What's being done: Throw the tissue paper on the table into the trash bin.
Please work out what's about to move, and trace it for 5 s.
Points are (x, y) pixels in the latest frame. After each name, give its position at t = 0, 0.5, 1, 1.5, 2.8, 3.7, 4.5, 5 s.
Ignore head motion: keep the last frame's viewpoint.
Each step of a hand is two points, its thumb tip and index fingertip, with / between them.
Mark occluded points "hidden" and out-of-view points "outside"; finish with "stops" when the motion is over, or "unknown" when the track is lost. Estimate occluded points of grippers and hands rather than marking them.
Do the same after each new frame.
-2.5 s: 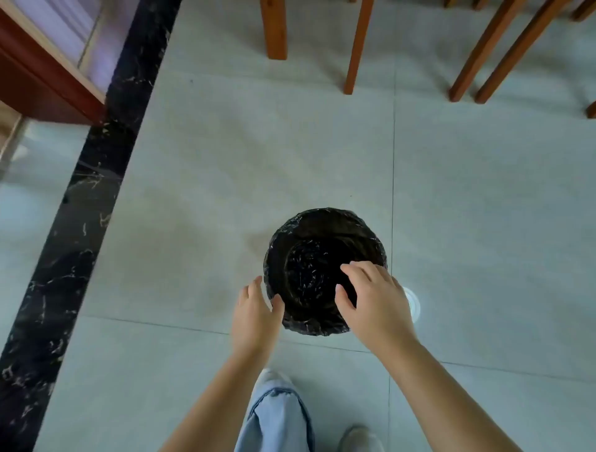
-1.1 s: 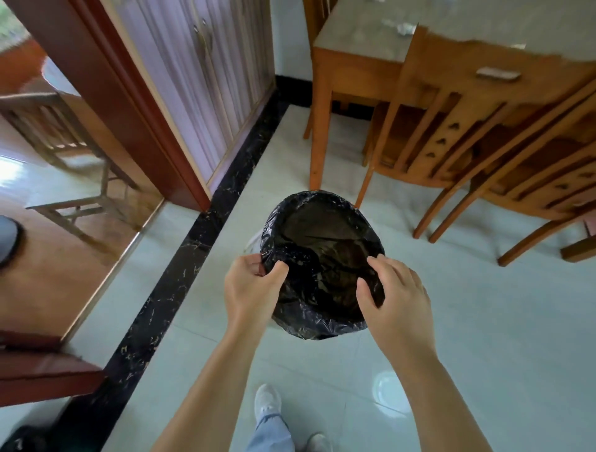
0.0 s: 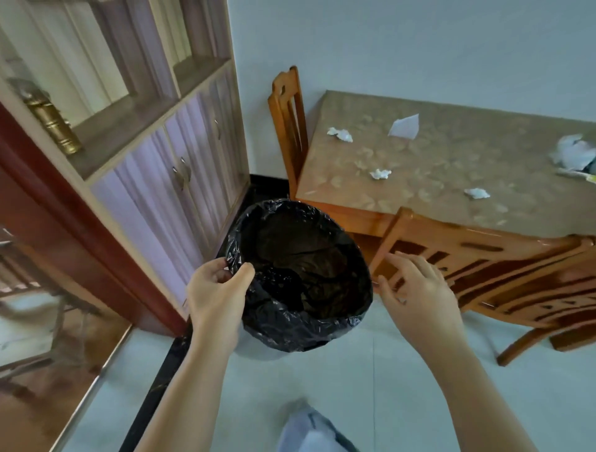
trash bin with black liner: (298, 275) (306, 143) (327, 105) (340, 99) (290, 83) (302, 24) (335, 70) (333, 68)
small crumpled white tissue: (380, 173) (380, 173) (380, 173) (380, 171) (285, 89) (290, 27) (328, 72) (324, 68)
left hand: (248, 262)/(242, 264) (278, 130)/(279, 123) (310, 88)/(309, 80) (327, 86)/(324, 77) (272, 67)/(267, 62) (287, 3)/outside (327, 49)/(324, 50) (325, 46)/(323, 48)
right hand: (381, 278)/(387, 255) (361, 165)/(367, 156) (376, 154)/(383, 151) (377, 172)/(381, 171) (320, 87)/(323, 83) (339, 75)/(344, 73) (342, 138)/(350, 138) (345, 130)/(345, 130)

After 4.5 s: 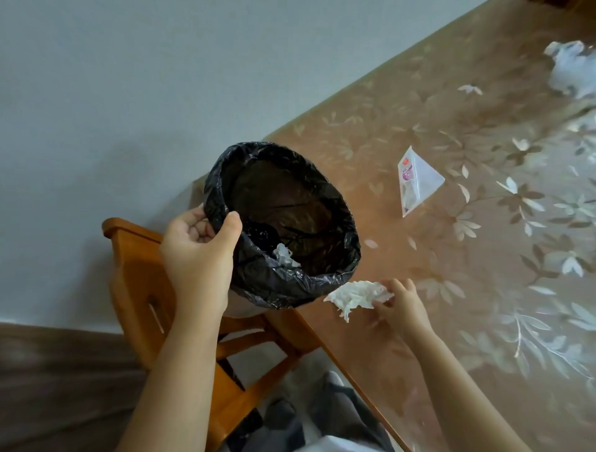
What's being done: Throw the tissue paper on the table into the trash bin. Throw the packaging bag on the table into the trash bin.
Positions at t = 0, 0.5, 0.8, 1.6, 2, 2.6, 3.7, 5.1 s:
trash bin with black liner: (282, 226) (273, 229) (266, 226) (258, 217) (319, 147) (347, 128) (285, 177) outside
small crumpled white tissue: (285, 256) (274, 260) (263, 257) (246, 242) (302, 166) (335, 150) (279, 200) hidden
large crumpled white tissue: (357, 296) (362, 285) (374, 224) hidden hidden hidden hidden hidden
white and pink packaging bag: (416, 181) (416, 181) (416, 181) (416, 181) (416, 181) (417, 179) (319, 174) outside
left hand: (232, 210)/(213, 203) (223, 210)/(207, 201) (215, 203)/(195, 193) (214, 188)/(196, 176) (289, 119)/(273, 115) (316, 105)/(302, 97) (244, 150)/(229, 148) outside
right hand: (374, 302)/(379, 286) (379, 295)/(378, 296) (390, 238)/(391, 240) (326, 213)/(325, 202) (418, 191)/(419, 187) (420, 199)/(421, 200) (371, 181)/(367, 179) outside

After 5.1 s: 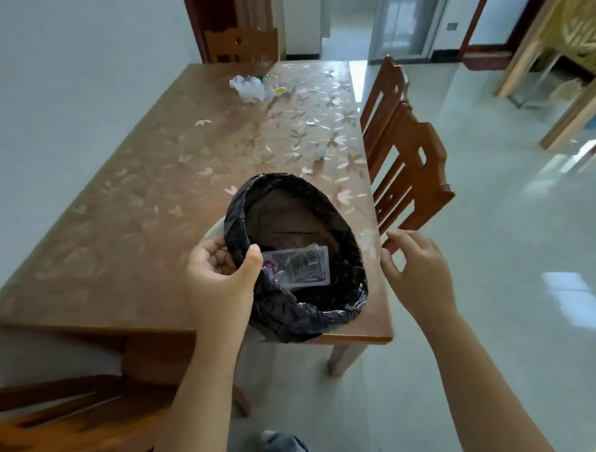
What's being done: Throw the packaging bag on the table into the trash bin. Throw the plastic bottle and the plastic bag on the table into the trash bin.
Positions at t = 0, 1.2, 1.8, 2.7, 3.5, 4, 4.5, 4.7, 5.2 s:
trash bin with black liner: (294, 257) outside outside outside (363, 89) (355, 107) (355, 98) (358, 88) (366, 65)
small crumpled white tissue: (319, 152) (319, 152) (319, 152) (319, 152) (319, 152) (318, 153) (315, 106) (331, 85) hidden
white and pink packaging bag: (296, 267) outside outside (427, 20) (366, 93) (360, 109) (359, 102) (361, 93) (367, 73)
left hand: (254, 241)/(234, 235) outside/(592, 145) (575, 39)/(574, 34) outside (372, 89)/(379, 84) (367, 107)/(365, 114) (360, 103)/(363, 101) (358, 93)/(363, 90) (359, 70)/(357, 63)
right hand: (382, 249)/(388, 231) outside outside outside (325, 119)/(315, 122) (321, 151)/(317, 153) (318, 105)/(319, 105) (331, 84)/(335, 82) (362, 64)/(353, 63)

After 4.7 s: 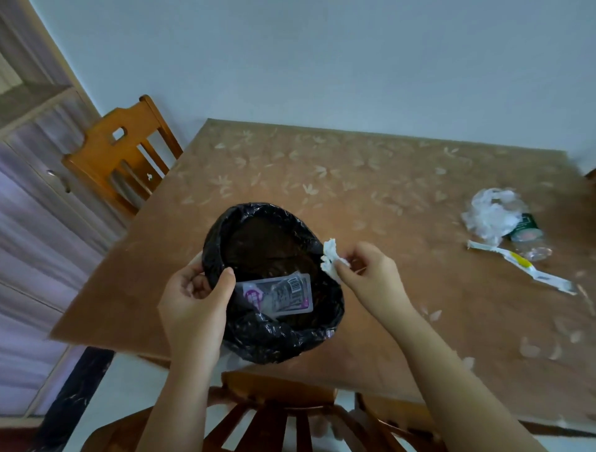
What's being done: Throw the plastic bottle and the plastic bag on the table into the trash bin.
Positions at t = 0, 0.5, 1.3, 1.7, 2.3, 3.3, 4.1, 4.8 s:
trash bin with black liner: (273, 282) (351, 312) outside outside outside outside outside outside
white and pink packaging bag: (276, 295) (351, 326) outside outside outside outside outside outside
long white and yellow wrapper strip: (521, 263) (521, 263) (521, 263) (521, 263) (521, 263) (516, 264) outside outside
left hand: (225, 265)/(208, 262) (308, 282)/(299, 267) outside outside outside outside outside outside
right hand: (338, 262)/(345, 269) (441, 343)/(449, 325) outside outside outside (586, 284)/(576, 281) outside outside

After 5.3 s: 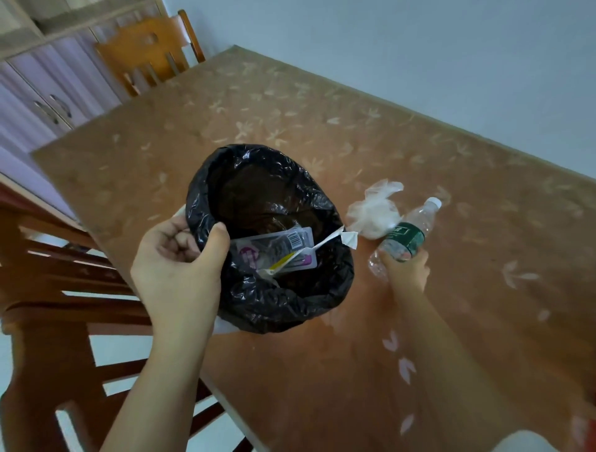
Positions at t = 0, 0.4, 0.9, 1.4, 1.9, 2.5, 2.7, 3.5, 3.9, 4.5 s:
trash bin with black liner: (270, 239) (279, 254) (270, 281) (234, 321) (208, 348) (249, 244) (266, 205) (257, 225) (238, 268) (196, 290)
white and pink packaging bag: (274, 252) (283, 265) (277, 295) hidden hidden hidden hidden hidden hidden hidden
long white and yellow wrapper strip: (300, 253) (310, 265) (308, 290) hidden hidden (331, 239) (339, 208) (331, 220) (316, 266) hidden
clear plastic bottle with green label: (406, 238) (411, 249) (395, 227) (290, 326) (226, 343) (264, 260) (281, 221) (273, 238) (254, 281) (220, 307)
crumpled white plastic bag: (375, 211) (375, 211) (375, 211) (375, 211) (375, 211) (375, 211) (375, 211) (381, 223) (380, 218) (191, 243)
left hand: (215, 219)/(203, 216) (221, 232)/(211, 227) (201, 255)/(187, 251) (167, 287)/(143, 283) (129, 318)/(122, 303) (188, 219)/(178, 220) (211, 182)/(200, 183) (197, 202)/(190, 203) (172, 240)/(163, 238) (131, 254)/(101, 260)
right hand: (379, 251)/(415, 250) (391, 265)/(422, 261) (392, 284)/(418, 253) (363, 342)/(361, 321) (261, 316)/(267, 293) (385, 237)/(395, 222) (385, 226)/(401, 209) (398, 225)/(394, 221) (420, 222)/(420, 215) (257, 218)/(242, 212)

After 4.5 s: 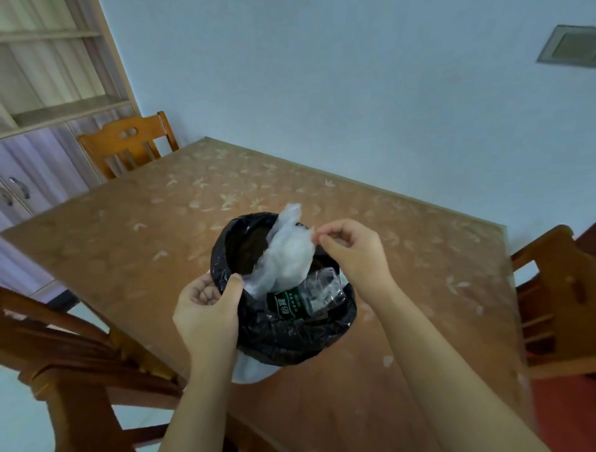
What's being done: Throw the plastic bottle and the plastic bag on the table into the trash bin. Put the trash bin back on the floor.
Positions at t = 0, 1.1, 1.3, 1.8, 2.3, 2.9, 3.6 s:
trash bin with black liner: (282, 289) (372, 425) outside hidden hidden outside outside
clear plastic bottle with green label: (298, 299) (394, 449) outside hidden hidden outside outside
crumpled white plastic bag: (283, 254) (340, 382) outside outside hidden outside outside
left hand: (232, 271)/(219, 274) (305, 386)/(288, 371) outside outside unknown
right hand: (318, 237)/(315, 232) (517, 443)/(520, 416) outside outside unknown

